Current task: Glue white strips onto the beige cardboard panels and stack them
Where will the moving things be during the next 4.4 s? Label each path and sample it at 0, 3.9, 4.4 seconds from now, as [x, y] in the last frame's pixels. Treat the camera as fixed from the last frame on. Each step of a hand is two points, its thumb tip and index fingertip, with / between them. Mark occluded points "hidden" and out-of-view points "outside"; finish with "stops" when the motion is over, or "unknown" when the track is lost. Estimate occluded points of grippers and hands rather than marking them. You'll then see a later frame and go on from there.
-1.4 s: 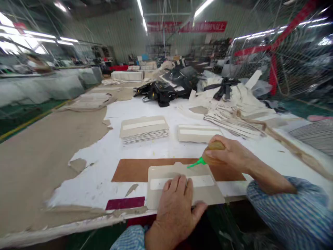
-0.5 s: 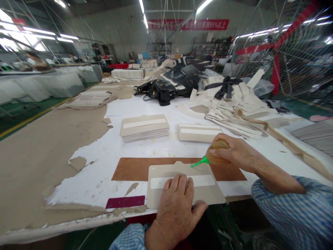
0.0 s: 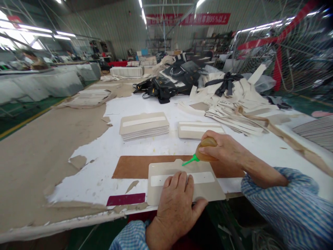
glue bottle with green nozzle: [206, 149] [286, 146] [286, 146]
left hand: [205, 199]/[192, 178] [183, 185]/[166, 161] [155, 194]/[159, 189]
right hand: [202, 148]/[205, 146] [247, 128]/[237, 132] [223, 192]/[219, 200]

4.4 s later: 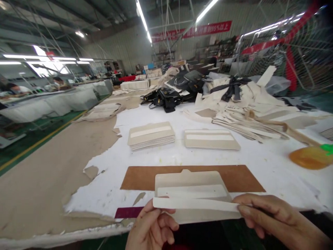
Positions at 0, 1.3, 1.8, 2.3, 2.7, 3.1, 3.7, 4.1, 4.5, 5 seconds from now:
narrow white strip: [197, 204] [189, 178] [189, 177] [190, 178] [187, 178] [186, 177] [187, 174] [187, 177] stops
left hand: [162, 207]/[166, 203] [157, 181]/[159, 181] [157, 182]/[155, 173] [158, 180]/[161, 180] [159, 180]/[160, 182] [158, 182]/[158, 182] [163, 189]/[161, 176] [191, 201]/[182, 180] [191, 198]/[179, 180] [162, 208]/[157, 184]

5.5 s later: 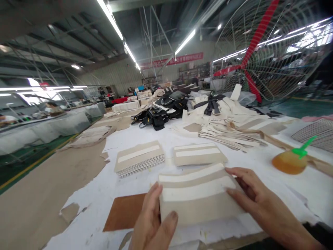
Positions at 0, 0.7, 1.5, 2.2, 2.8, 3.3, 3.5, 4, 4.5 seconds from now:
glue bottle with green nozzle: [290, 162] [290, 162] [290, 162] [290, 162] [290, 162] [290, 162] [290, 162] [288, 158] [249, 179]
beige cardboard panel: [197, 194] [195, 154] stops
narrow white strip: [193, 176] [194, 147] stops
beige cardboard panel: [139, 154] [139, 154] [139, 155] [131, 155] [180, 220] [185, 225] [185, 223] [182, 227] [182, 227]
left hand: [165, 208]/[159, 185] [190, 168]/[181, 155] [123, 165]/[122, 167] [113, 162]/[115, 165] [146, 244]/[143, 218] [144, 249]/[137, 223] outside/[181, 220] unknown
right hand: [229, 185]/[224, 172] [213, 154]/[215, 150] [158, 152]/[162, 157] [150, 149]/[153, 143] [221, 224]/[216, 209] [231, 233]/[225, 220] unknown

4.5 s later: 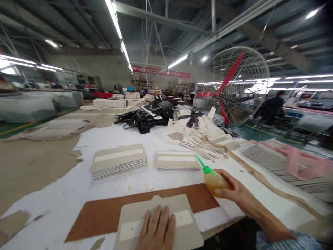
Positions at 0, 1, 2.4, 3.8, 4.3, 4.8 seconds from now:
glue bottle with green nozzle: [215, 183] [155, 199] [145, 194] [168, 187] [169, 187] [177, 185]
left hand: [163, 229]/[172, 217] outside/[178, 218] outside/[177, 223] outside/[177, 222] outside/[177, 220] outside/[177, 220]
right hand: [215, 189]/[211, 174] [151, 207]/[153, 191] [144, 199]/[145, 191] [168, 192]/[168, 185] [168, 193]/[169, 186] [175, 191]/[177, 185]

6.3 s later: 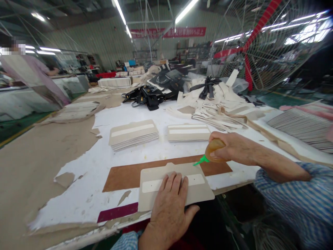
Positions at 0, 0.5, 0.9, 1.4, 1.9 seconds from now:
glue bottle with green nozzle: [214, 150] [214, 150] [215, 150] [200, 152] [218, 146]
left hand: [200, 207]/[187, 179] [200, 208]/[188, 180] [201, 209]/[189, 181] [200, 207]/[188, 180] [193, 206]/[186, 179]
right hand: [212, 154]/[214, 149] [211, 154]/[213, 150] [212, 153]/[214, 149] [200, 156]/[200, 151] [219, 140]/[213, 137]

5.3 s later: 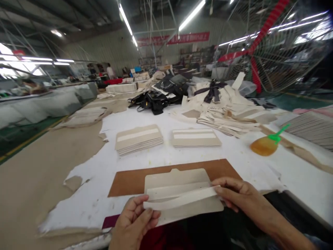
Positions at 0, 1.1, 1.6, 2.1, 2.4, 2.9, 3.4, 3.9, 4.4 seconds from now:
narrow white strip: [181, 199] [178, 177] [179, 177] [179, 179] [176, 177] stops
left hand: [153, 206]/[147, 199] [148, 183]/[144, 177] [147, 184]/[144, 177] [147, 182]/[144, 176] [147, 180]/[143, 176] [148, 179]/[142, 176] [149, 181]/[149, 184] [148, 181]/[149, 178] [173, 191]/[166, 180]

